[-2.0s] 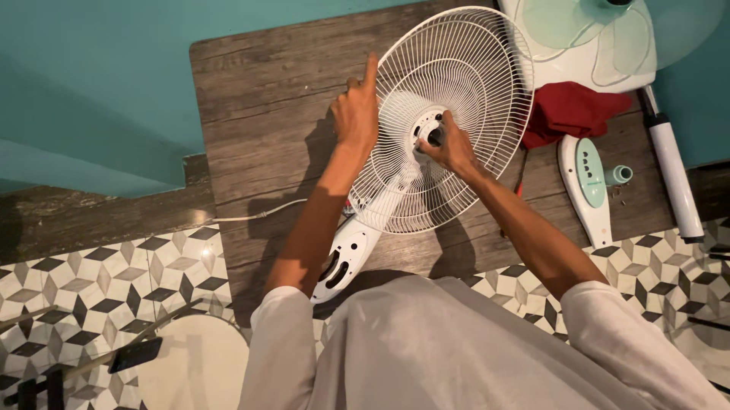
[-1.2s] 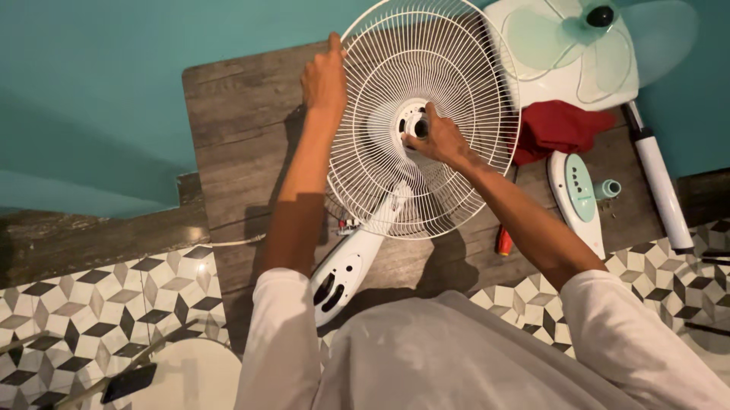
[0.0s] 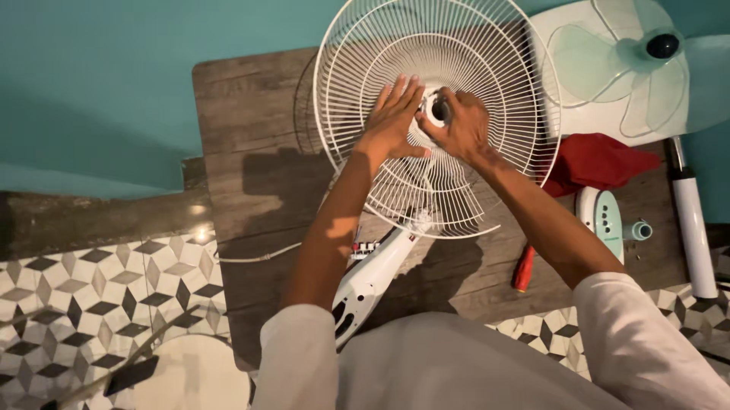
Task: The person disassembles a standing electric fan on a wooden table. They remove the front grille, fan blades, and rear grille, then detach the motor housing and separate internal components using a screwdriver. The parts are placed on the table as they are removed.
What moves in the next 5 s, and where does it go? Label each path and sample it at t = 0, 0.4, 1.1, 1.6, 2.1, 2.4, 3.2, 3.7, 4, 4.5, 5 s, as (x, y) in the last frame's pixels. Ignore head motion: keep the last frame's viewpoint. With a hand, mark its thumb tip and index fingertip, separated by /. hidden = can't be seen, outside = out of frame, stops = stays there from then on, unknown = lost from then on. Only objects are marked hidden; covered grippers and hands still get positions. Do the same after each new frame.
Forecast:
white wire fan grille: (437, 110) (409, 112) (420, 109) (419, 107) (418, 105) (427, 103) (429, 108) (424, 110) (421, 111) (423, 112) (442, 118)
white plastic lock nut ring: (436, 110) (402, 114) (413, 109) (423, 108) (416, 107) hidden hidden (422, 115) stops
left hand: (425, 158)/(420, 84) (397, 167)/(385, 93) (417, 139)/(400, 86) (429, 118)/(410, 89) (419, 105)/(398, 97) (426, 99)/(406, 87) (413, 105)/(390, 108) (424, 117)/(406, 100) (417, 111)/(404, 99) (424, 112)/(410, 93) (449, 115)/(424, 111)
right hand: (417, 119)/(439, 97) (388, 130)/(410, 102) (448, 160)/(450, 104) (534, 128)/(557, 73) (527, 142)/(556, 83) (527, 148)/(563, 95) (517, 170)/(558, 120) (518, 168)/(558, 120) (518, 167)/(557, 117) (522, 169)/(562, 121) (544, 158)/(578, 131)

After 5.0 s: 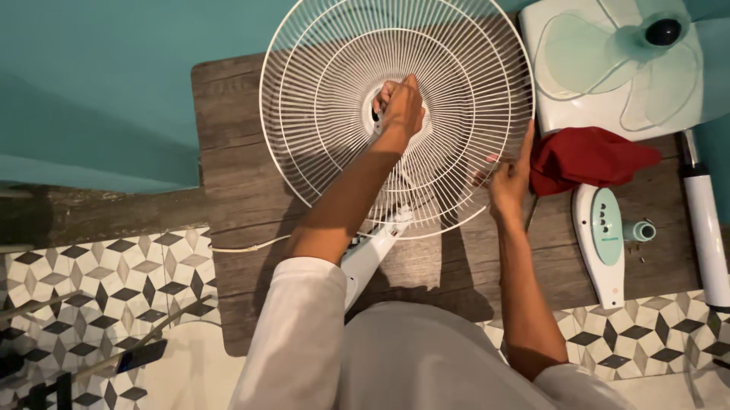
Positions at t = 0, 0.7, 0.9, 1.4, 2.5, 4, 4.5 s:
white plastic lock nut ring: (384, 108) (408, 116) (407, 115) (405, 112) hidden (410, 106) (400, 110)
left hand: (415, 104)/(388, 100) (408, 125)/(397, 96) (413, 113)/(403, 93) (402, 130)/(396, 91) (421, 124)/(416, 87) (416, 115)/(387, 97) (397, 132)/(400, 78)
right hand: (501, 147)/(533, 117) (490, 161)/(528, 125) (494, 162)/(524, 127) (501, 164)/(527, 117) (507, 160)/(532, 122) (506, 161)/(529, 116) (507, 167)/(529, 127)

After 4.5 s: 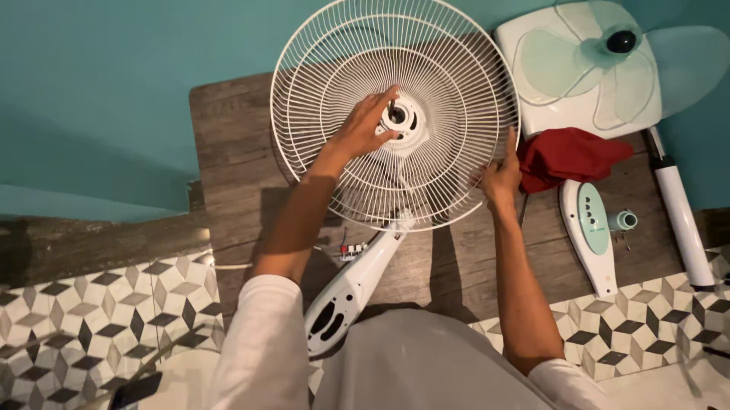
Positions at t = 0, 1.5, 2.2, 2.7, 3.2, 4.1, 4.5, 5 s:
white plastic lock nut ring: (396, 115) (392, 118) (394, 112) (394, 112) (392, 119) (388, 118) (388, 113) (376, 90)
left hand: (394, 136)/(395, 86) (402, 142)/(387, 88) (398, 132)/(389, 77) (406, 132)/(383, 84) (403, 141)/(378, 93) (391, 138)/(376, 86) (402, 128)/(375, 99) (378, 101)/(370, 102)
right hand: (496, 164)/(512, 125) (463, 189)/(496, 162) (459, 187)/(497, 161) (450, 195)/(493, 169) (448, 198)/(488, 175) (464, 186)/(498, 161) (458, 184)/(496, 158) (465, 188)/(495, 159)

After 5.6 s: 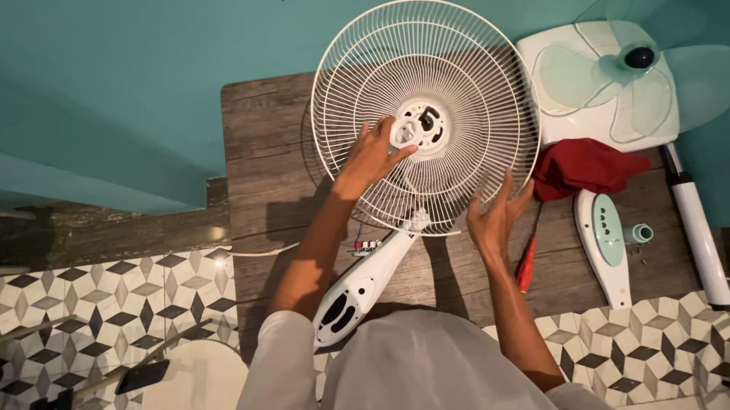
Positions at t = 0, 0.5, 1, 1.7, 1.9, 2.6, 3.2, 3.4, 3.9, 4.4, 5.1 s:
white wire fan grille: (425, 118) (425, 118) (424, 122) (445, 161) (441, 168) (483, 194) (631, 163) (647, 154) (628, 107) (618, 99) (639, 91)
white plastic lock nut ring: (403, 133) (402, 125) (320, 163) (405, 192) (398, 194) (404, 219) (522, 208) (525, 187) (546, 143) (557, 112) (596, 113)
left hand: (414, 148)/(392, 118) (413, 135)/(392, 118) (342, 174)/(299, 159) (418, 210)/(402, 192) (403, 208)/(392, 196) (412, 231)/(399, 213) (527, 220)/(513, 204) (532, 196)/(520, 191) (556, 150)/(544, 145) (568, 119)/(553, 116) (611, 117)/(592, 114)
right hand: (472, 195)/(509, 167) (427, 242)/(431, 191) (447, 232)/(429, 215) (462, 273)/(446, 259) (460, 276)/(449, 264) (491, 289)/(498, 270) outside/(703, 223) outside/(718, 210) (727, 177)/(701, 164) (702, 157)/(673, 146) (609, 194)/(635, 136)

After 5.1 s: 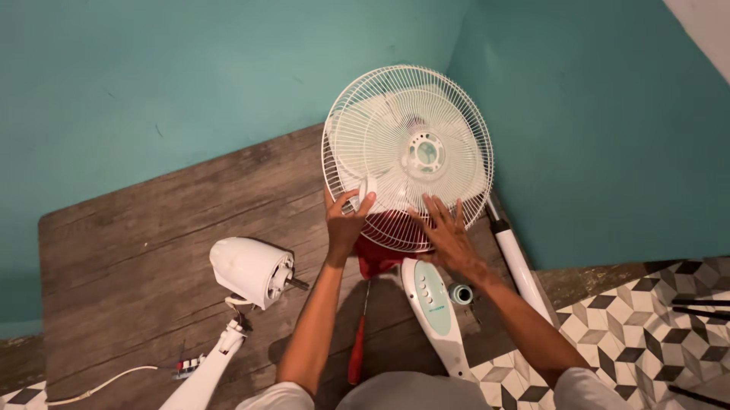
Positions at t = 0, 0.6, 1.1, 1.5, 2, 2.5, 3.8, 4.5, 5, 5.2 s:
white wire fan grille: (409, 156) (410, 155) (414, 156) (421, 174) stops
white plastic lock nut ring: (366, 191) (388, 201) (455, 229) (482, 261) (471, 258) stops
white fan motor housing: (252, 271) (252, 271) (252, 271) (252, 271) (252, 271) (252, 271) (281, 268) (300, 285) (295, 298) (298, 301)
left hand: (371, 196)/(362, 194) (396, 222)/(371, 194) (421, 249)/(417, 227) (410, 295)/(408, 293) (393, 318)/(389, 312) (335, 363)/(331, 362) (261, 292)/(254, 292) (274, 262)/(265, 261) (291, 266)/(277, 268) (294, 268)/(286, 261)
right hand: (415, 259)/(407, 204) (409, 232)/(417, 202) (463, 234)/(468, 224) (491, 259)/(495, 250) (464, 290)/(463, 273) (380, 361)/(373, 349) (304, 284)/(306, 262) (302, 262)/(304, 271) (291, 257)/(288, 260) (297, 264)/(305, 264)

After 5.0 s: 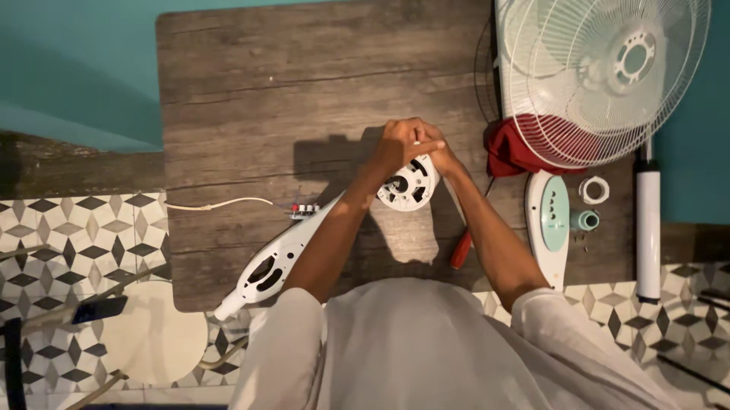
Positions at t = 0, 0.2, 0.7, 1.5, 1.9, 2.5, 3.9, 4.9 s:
white fan motor housing: (407, 178) (409, 183) (430, 165) (435, 193) (434, 193) (418, 189) (423, 208) (420, 198)
left hand: (439, 147)/(416, 143) (447, 150)/(433, 140) (431, 113)/(406, 132) (408, 202)/(402, 199) (417, 193)/(428, 182) (404, 190)/(412, 183) (406, 213)/(413, 203) (426, 215)/(424, 201)
right hand: (417, 134)/(411, 136) (414, 144)/(422, 146) (453, 198)/(461, 181) (459, 196)/(456, 184) (457, 191)/(456, 176) (445, 181)/(443, 169) (442, 233)/(440, 205) (450, 231)/(445, 219)

